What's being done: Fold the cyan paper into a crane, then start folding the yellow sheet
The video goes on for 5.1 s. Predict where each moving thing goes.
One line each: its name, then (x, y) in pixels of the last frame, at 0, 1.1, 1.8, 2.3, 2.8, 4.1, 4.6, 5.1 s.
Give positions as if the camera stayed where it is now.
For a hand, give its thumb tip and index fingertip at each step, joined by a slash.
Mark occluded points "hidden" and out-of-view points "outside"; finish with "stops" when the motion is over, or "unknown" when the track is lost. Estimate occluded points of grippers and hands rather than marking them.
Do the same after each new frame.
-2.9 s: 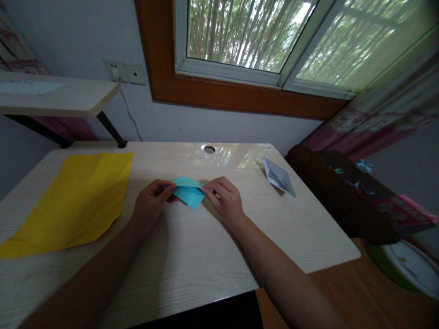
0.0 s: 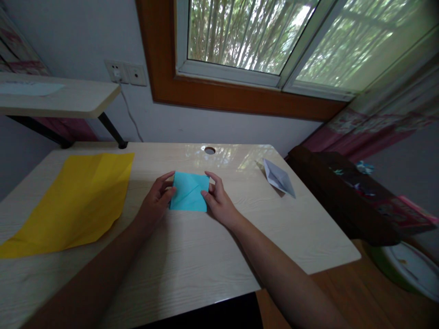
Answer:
cyan origami paper: (189, 192) (189, 198) (192, 196) (196, 189) (194, 193) (185, 207) stops
left hand: (175, 188)/(175, 174) (173, 191)/(178, 182) (179, 192)/(179, 193) (185, 197)/(181, 196) (183, 196)/(183, 194) (182, 192)/(183, 197) (179, 189)/(178, 197) (179, 190)/(170, 200)
right hand: (204, 193)/(206, 174) (203, 193)/(203, 177) (206, 190)/(205, 179) (209, 185)/(210, 180) (202, 194)/(206, 174) (198, 206)/(184, 199) (199, 211)/(183, 202) (193, 214)/(188, 212)

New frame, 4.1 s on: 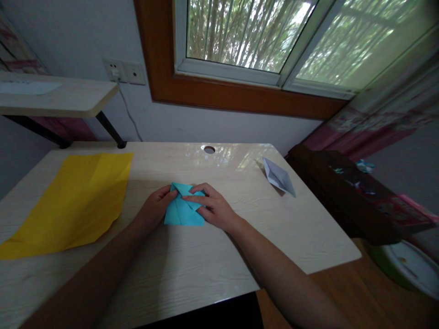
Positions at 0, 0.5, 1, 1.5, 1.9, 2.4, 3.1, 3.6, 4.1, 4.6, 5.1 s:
cyan origami paper: (184, 207) (183, 207) (181, 206) (190, 199) (194, 199) (194, 194) (194, 193) (193, 193) (194, 194) stops
left hand: (181, 192)/(182, 196) (179, 189)/(178, 197) (178, 190)/(169, 200) (178, 192)/(172, 202) (185, 203)/(178, 211) (185, 200)/(180, 207) (188, 205)/(184, 210) (186, 203)/(183, 208) (187, 205)/(184, 210) (189, 206)/(185, 211) (189, 205)/(187, 214)
right hand: (197, 205)/(183, 199) (198, 211)/(182, 201) (193, 214)/(188, 212) (199, 194)/(200, 189) (201, 191)/(206, 180) (200, 192)/(208, 172) (200, 192)/(209, 172) (202, 190)/(211, 181) (203, 191)/(200, 185) (199, 193)/(202, 194) (200, 191)/(204, 193)

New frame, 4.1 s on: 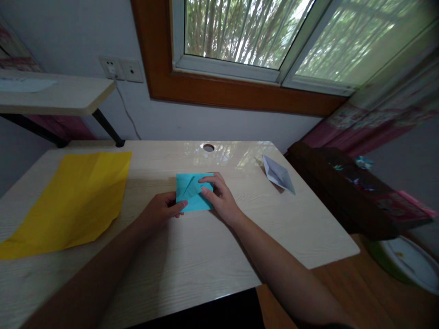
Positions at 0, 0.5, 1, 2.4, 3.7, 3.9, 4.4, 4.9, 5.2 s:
cyan origami paper: (194, 192) (195, 193) (196, 195) (197, 198) (190, 215) (190, 215) (187, 202) (192, 192) (193, 186)
left hand: (187, 203)/(184, 208) (188, 204)/(185, 209) (188, 203)/(187, 212) (191, 208)/(187, 215) (185, 197)/(183, 202) (185, 197)/(182, 203) (178, 188)/(176, 194) (188, 197)/(178, 180) (191, 202)/(170, 172)
right hand: (203, 189)/(200, 183) (198, 191)/(202, 192) (200, 189)/(204, 191) (202, 188)/(209, 177) (192, 202)/(194, 187) (192, 202)/(194, 187) (195, 197)/(199, 178) (203, 186)/(209, 173) (206, 183)/(212, 172)

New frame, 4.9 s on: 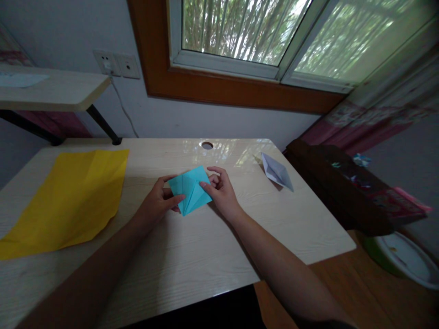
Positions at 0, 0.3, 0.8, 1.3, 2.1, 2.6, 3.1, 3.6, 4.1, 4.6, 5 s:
left hand: (186, 196)/(176, 178) (189, 200)/(168, 170) (176, 190)/(182, 182) (182, 196)/(188, 188) (180, 190)/(182, 178) (179, 190)/(180, 178) (183, 192)/(180, 177) (183, 194)/(178, 176) (183, 193)/(180, 178) (181, 192)/(180, 178) (177, 189)/(178, 179)
right hand: (202, 184)/(207, 170) (204, 181)/(210, 170) (197, 188)/(201, 181) (197, 190)/(198, 183) (199, 187)/(199, 180) (200, 185)/(199, 180) (200, 183)/(196, 189) (193, 192)/(194, 196) (195, 199)/(191, 198) (194, 193)/(193, 194) (196, 190)/(195, 191)

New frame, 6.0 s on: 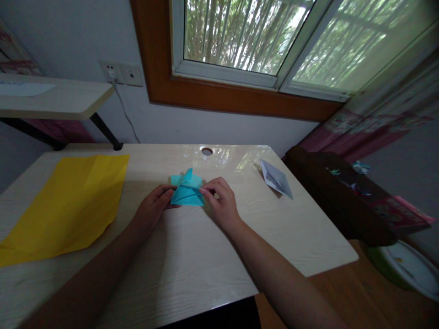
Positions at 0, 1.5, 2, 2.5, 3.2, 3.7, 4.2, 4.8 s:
cyan origami paper: (187, 189) (193, 191) (192, 200) (194, 205) (188, 206) (188, 206) (192, 202) (192, 204)
left hand: (176, 190)/(178, 190) (184, 210)/(182, 199) (181, 206)/(178, 190) (183, 216)/(188, 194) (172, 205)/(182, 194) (179, 200)/(181, 192) unknown
right hand: (202, 190)/(201, 191) (207, 187)/(204, 180) (200, 197)/(195, 188) (204, 196)/(196, 189) (200, 198)/(192, 194) (199, 195)/(195, 193) (203, 188)/(202, 196) (204, 189)/(199, 190)

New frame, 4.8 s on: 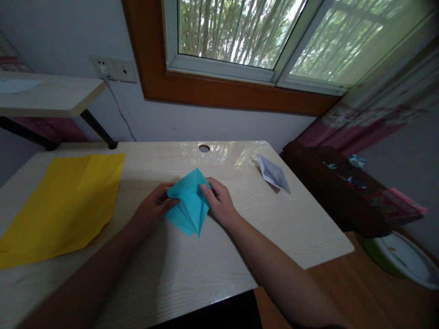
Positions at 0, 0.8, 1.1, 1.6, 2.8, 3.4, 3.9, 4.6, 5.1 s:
left hand: (180, 199)/(180, 190) (180, 200)/(177, 190) (179, 199)/(176, 188) (182, 206)/(181, 194) (184, 208)/(184, 198) (181, 199)/(180, 191) stops
right hand: (201, 186)/(196, 187) (212, 185)/(201, 173) (205, 191)/(201, 175) (195, 198)/(193, 184) (192, 200)/(191, 182) (188, 205)/(191, 199) (190, 208)/(183, 198) stops

